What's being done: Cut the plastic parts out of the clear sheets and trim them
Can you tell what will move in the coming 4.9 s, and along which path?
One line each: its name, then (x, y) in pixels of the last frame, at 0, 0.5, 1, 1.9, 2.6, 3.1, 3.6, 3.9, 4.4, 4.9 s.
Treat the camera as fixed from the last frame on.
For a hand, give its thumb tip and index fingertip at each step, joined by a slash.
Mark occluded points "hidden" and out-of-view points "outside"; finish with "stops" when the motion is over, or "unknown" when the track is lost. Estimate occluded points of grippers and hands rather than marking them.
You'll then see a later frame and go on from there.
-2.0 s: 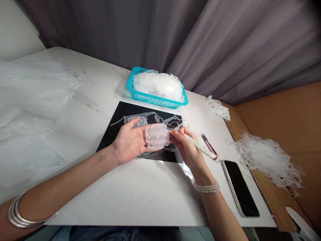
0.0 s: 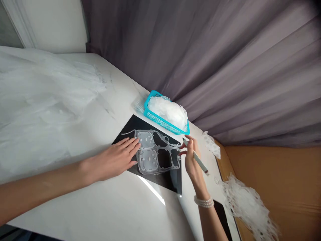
white craft knife: (196, 157) (158, 151) (155, 161) (141, 173) (141, 166) (148, 155) (202, 157) (180, 189) (172, 141) (183, 145)
translucent plastic part: (145, 139) (145, 139) (145, 139) (145, 139) (145, 139) (145, 139) (171, 139) (154, 142) (149, 149) (148, 133)
cut-up clear plastic sheet: (157, 149) (157, 149) (157, 149) (157, 149) (157, 149) (157, 149) (161, 148) (163, 145) stops
left hand: (138, 161)/(145, 149) (132, 160)/(138, 145) (131, 161)/(137, 144) (129, 156)/(139, 143) (131, 151)/(138, 142) (131, 153)/(138, 143) (141, 143)/(144, 141) (159, 137)/(155, 142) (155, 142)/(153, 144) (152, 125)/(150, 125)
right hand: (189, 139)/(183, 137) (142, 140)/(139, 141) (142, 146)/(138, 151) (139, 151)/(136, 143) (138, 146)/(135, 141) (145, 140)/(138, 135) (188, 144)/(183, 139) (164, 157)/(147, 149) (156, 137)/(165, 141) (174, 135)/(181, 142)

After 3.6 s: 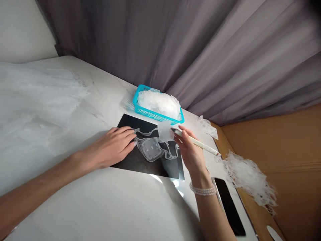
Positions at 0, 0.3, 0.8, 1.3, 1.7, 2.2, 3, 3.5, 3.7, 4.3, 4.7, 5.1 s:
white craft knife: (197, 142) (177, 178) (167, 133) (177, 134) (181, 135) (181, 134) (189, 135) (182, 135) (208, 125) (198, 136) (170, 161) (166, 167)
translucent plastic part: (165, 131) (147, 138) (144, 146) (138, 130) (144, 136) (145, 137) (144, 132) (153, 132) (200, 108) hidden hidden hidden
left hand: (135, 141)/(139, 138) (152, 132)/(150, 137) (149, 138)/(149, 139) (142, 121)/(141, 121) (144, 124)/(146, 127) (144, 125)/(147, 127) (133, 118)/(147, 128) (142, 125)/(148, 135) (144, 134)/(146, 137) (149, 168)/(153, 166) (142, 167)/(146, 151) (142, 167)/(146, 150)
right hand: (182, 132)/(177, 129) (157, 151)/(140, 146) (150, 132)/(160, 134) (168, 127)/(175, 132) (157, 133)/(170, 135) (158, 132)/(170, 134) (169, 120)/(175, 129) (166, 125)/(175, 129) (202, 106)/(206, 115) (192, 121)/(184, 122) (153, 151)/(151, 146) (150, 154)/(145, 151)

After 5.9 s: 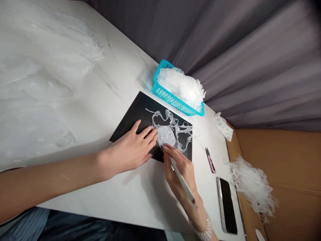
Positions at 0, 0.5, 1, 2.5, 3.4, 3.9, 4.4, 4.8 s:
white craft knife: (181, 177) (182, 170) (173, 173) hidden (196, 160) (188, 171) (208, 165) (208, 164)
translucent plastic part: (166, 137) (166, 137) (166, 137) hidden (160, 152) (165, 158) (165, 145) (166, 145)
cut-up clear plastic sheet: (174, 125) (174, 125) (174, 125) (172, 126) (183, 130) stops
left hand: (152, 151)/(159, 135) (152, 151)/(156, 145) (149, 147)/(155, 144) (153, 149)/(160, 135) (174, 146)/(167, 141) (177, 151)/(166, 158) (174, 134)/(178, 138) (171, 134)/(177, 138)
right hand: (167, 150)/(161, 144) (167, 148)/(161, 143) (162, 147)/(155, 140) unknown

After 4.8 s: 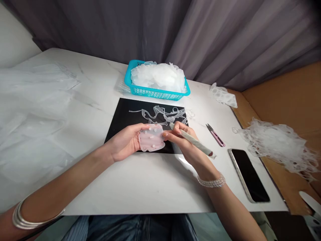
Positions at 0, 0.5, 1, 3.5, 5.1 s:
white craft knife: (193, 141) (203, 142) (208, 140) (314, 147) (171, 47)
translucent plastic part: (151, 137) (171, 121) (154, 135) hidden hidden
cut-up clear plastic sheet: (163, 115) (163, 115) (163, 115) (290, 146) hidden
left hand: (151, 125)/(162, 127) (144, 117)/(155, 122) (140, 114)/(161, 124) unknown
right hand: (164, 132)/(180, 136) (175, 125)/(192, 136) (183, 121)/(195, 132) (310, 147)/(315, 144) unknown

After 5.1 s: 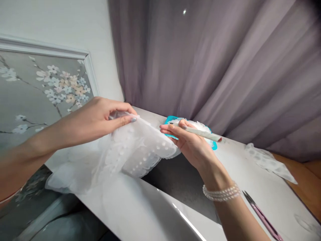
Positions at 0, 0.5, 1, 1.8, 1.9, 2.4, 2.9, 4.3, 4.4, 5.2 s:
white craft knife: (197, 132) (214, 139) (289, 160) (233, 197) (247, 197) (234, 178) (214, 177) (214, 181) (234, 178) (252, 182)
long clear plastic sheet of parts: (138, 147) (171, 169) (194, 158) (171, 180) (171, 182) (169, 183) stops
right hand: (170, 125)/(183, 131) (177, 137)/(194, 136) (210, 130)/(241, 135) (221, 175)/(222, 182) (230, 171)/(221, 173) (212, 163)/(211, 163) (197, 165)/(193, 167) (202, 165)/(196, 161) (223, 167)/(217, 164) (237, 166)/(222, 169)

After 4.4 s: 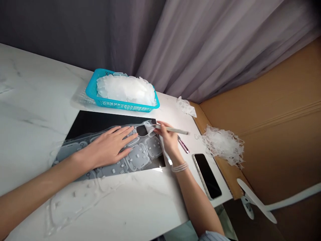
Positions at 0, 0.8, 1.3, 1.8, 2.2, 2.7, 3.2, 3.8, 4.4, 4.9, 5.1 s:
white craft knife: (171, 129) (182, 129) (172, 133) (172, 136) (173, 140) (178, 144) (166, 137) (181, 103) (174, 159) (167, 164) (171, 180)
translucent plastic part: (149, 127) (143, 137) (143, 137) (134, 136) (134, 137) (127, 137) (136, 138) hidden hidden hidden hidden
left hand: (131, 148)/(139, 135) (152, 133)/(152, 132) (154, 134)/(152, 132) (128, 126)/(140, 127) (121, 126)/(136, 127) (113, 123)/(135, 128) (122, 128)/(134, 130) (131, 162)/(143, 149) (143, 170)/(151, 157) (142, 170)/(148, 155) (142, 170)/(148, 155)
right hand: (163, 123)/(159, 122) (174, 121)/(162, 126) (157, 129)/(167, 132) (155, 128)/(165, 134) (151, 133)/(163, 136) (160, 128)/(168, 138) (147, 129)/(159, 134) (172, 90)/(169, 95) (156, 151)/(152, 147) (152, 153)/(147, 155) (155, 161)/(148, 160)

